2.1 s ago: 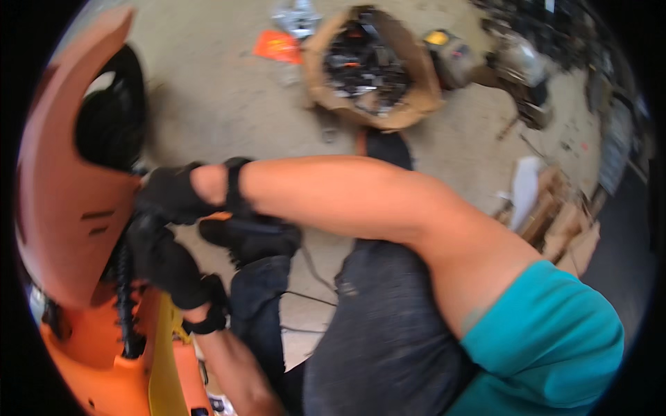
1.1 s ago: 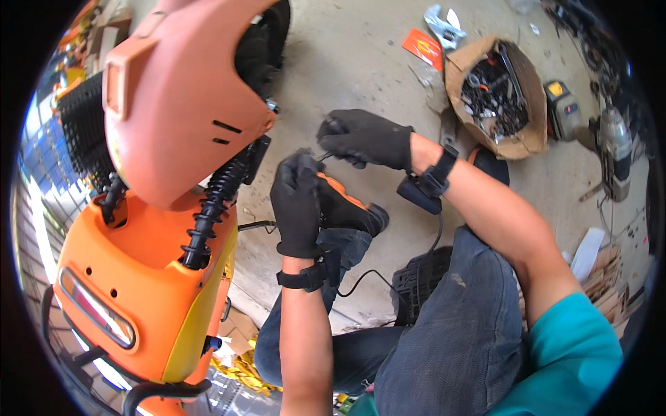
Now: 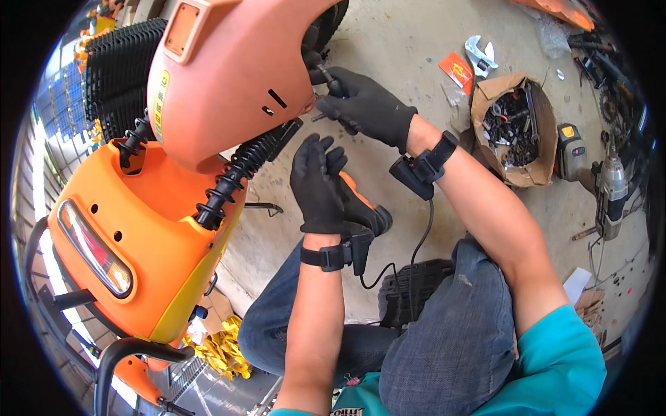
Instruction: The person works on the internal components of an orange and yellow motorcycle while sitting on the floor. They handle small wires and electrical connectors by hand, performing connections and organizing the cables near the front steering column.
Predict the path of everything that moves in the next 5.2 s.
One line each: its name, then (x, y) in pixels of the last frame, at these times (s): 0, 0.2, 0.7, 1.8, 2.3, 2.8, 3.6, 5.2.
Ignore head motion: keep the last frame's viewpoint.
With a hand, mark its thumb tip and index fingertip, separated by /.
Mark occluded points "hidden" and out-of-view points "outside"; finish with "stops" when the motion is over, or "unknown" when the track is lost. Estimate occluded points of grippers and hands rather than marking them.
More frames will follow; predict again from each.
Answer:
stubby black screwdriver: (333, 85) (369, 103) (461, 123) (275, 252) (308, 226) (290, 188) (274, 174) (269, 182)
thin metal screwdriver bit: (318, 118) (354, 128) (438, 137) hidden hidden hidden hidden hidden
left hand: (315, 151)/(310, 137) (279, 182)/(275, 175) (259, 176)/(262, 167) (303, 282)/(311, 267) (313, 229)/(318, 230) (291, 212)/(298, 212) (276, 196)/(284, 196) (266, 194)/(274, 200)
right hand: (322, 105)/(316, 91) (354, 117)/(352, 111) (439, 126)/(441, 129) (272, 268)/(283, 246) (309, 234)/(308, 227) (284, 196)/(291, 188) (274, 183)/(279, 178) (268, 183)/(269, 192)

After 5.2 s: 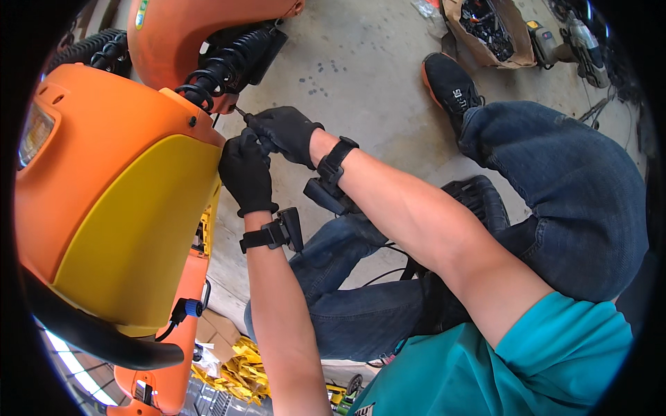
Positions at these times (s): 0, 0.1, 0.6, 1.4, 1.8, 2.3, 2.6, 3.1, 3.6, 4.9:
left hand: (249, 134)/(258, 142) (246, 136)/(261, 144) (258, 133)/(263, 138) (257, 133)/(269, 140) (247, 134)/(264, 116) (237, 132)/(257, 116) (234, 133)/(250, 113) (233, 134)/(251, 111) (239, 124)/(259, 107) (260, 115)/(267, 103)
right hand: (250, 119)/(251, 134) (251, 121)/(254, 127) (252, 116)/(258, 118) (255, 120)/(251, 115) (250, 125)/(255, 115) (246, 131)/(252, 112) (243, 128)/(250, 111) (242, 131)/(249, 114) (245, 132)/(250, 121) (252, 125)/(247, 119)

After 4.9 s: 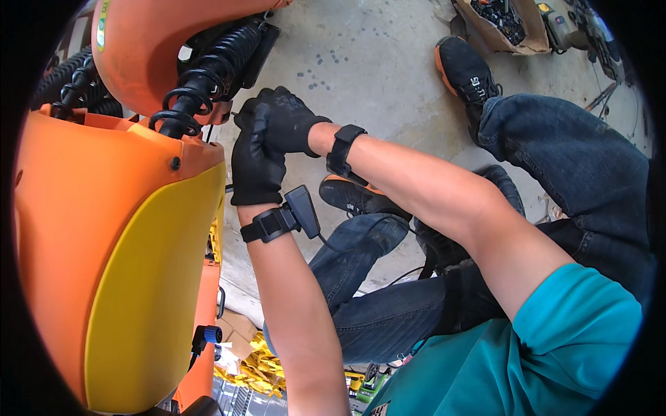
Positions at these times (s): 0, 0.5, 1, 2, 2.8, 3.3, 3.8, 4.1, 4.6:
stubby black screwdriver: (243, 118) (261, 113) (271, 127) (291, 190) (307, 203) (306, 205) (292, 206) stops
left hand: (258, 120)/(264, 105) (266, 131)/(273, 114) (266, 135)/(272, 114) (287, 195)/(291, 182) (294, 208)/(298, 190) (289, 212)/(303, 193) (270, 213)/(287, 197) (269, 210)/(290, 193) (271, 212)/(293, 196)
right hand: (250, 131)/(244, 124) (257, 110)/(254, 118) (265, 83)/(256, 117) (277, 172)/(277, 151) (296, 173)/(310, 172) (298, 181)/(312, 181) (305, 199)/(297, 192) (302, 194)/(299, 192) (303, 193)/(304, 195)

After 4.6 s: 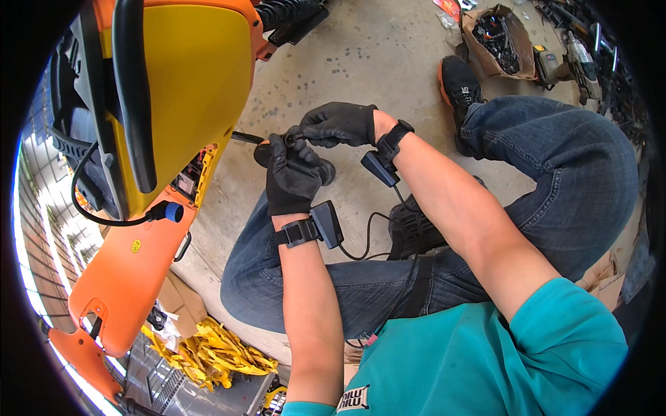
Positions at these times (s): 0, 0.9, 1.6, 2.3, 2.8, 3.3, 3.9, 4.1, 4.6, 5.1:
stubby black screwdriver: (290, 140) (297, 143) (295, 116) (293, 81) (278, 71) stops
left hand: (273, 136)/(295, 132) (283, 142)/(296, 138) (298, 124)/(306, 117) (286, 83)/(294, 89) (290, 90)/(290, 71) (283, 82)/(286, 72) (274, 88)/(293, 78) (278, 94)/(291, 85) (307, 103)/(305, 94) (305, 104)/(300, 90)
right hand: (304, 132)/(303, 139) (307, 122)/(301, 121) (303, 131)/(307, 116) (290, 94)/(303, 92) (281, 84)/(286, 79) (275, 82)/(285, 81) (275, 84)/(286, 85) (277, 83)/(291, 82) (277, 80)/(289, 78) (278, 79)/(284, 81)

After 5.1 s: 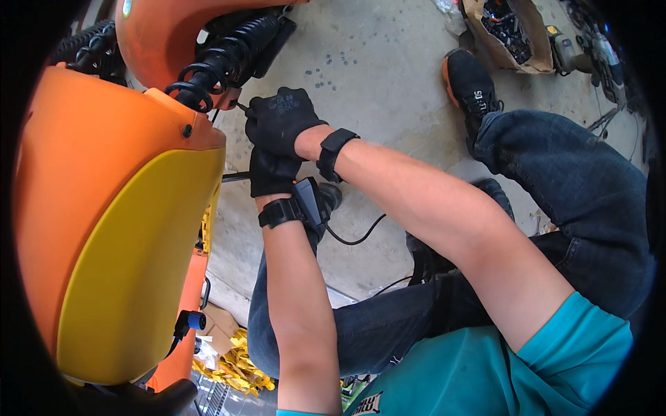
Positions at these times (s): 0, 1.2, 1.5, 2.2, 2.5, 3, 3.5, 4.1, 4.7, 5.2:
left hand: (293, 139)/(283, 121) (260, 134)/(270, 122) (263, 136)/(270, 121) (278, 141)/(278, 126) (261, 129)/(276, 114) (265, 126)/(276, 111) (285, 141)/(277, 124) (285, 145)/(277, 125) (284, 141)/(278, 123) (282, 137)/(280, 122)
right hand: (254, 121)/(262, 118) (246, 119)/(256, 120) (251, 113)/(250, 111) (254, 116)/(253, 114) (257, 116)/(255, 110) (252, 109)/(252, 104) (254, 113)/(253, 108) stops

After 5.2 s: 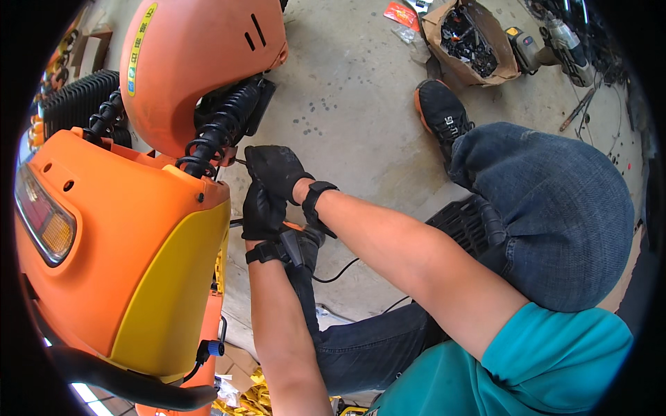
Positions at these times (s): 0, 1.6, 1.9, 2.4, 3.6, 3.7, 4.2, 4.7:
left hand: (278, 184)/(275, 171) (274, 195)/(272, 181) (274, 194)/(271, 182) (275, 195)/(270, 182) (260, 169)/(255, 186) (256, 168)/(254, 186) (258, 172)/(259, 174) (262, 183)/(262, 174)
right hand: (253, 167)/(252, 163) (249, 162)/(248, 163) (246, 163)/(246, 161) (247, 162)/(247, 162) (249, 190)/(252, 181) (249, 189)/(255, 183) (274, 169)/(263, 159) (270, 180)/(260, 165)

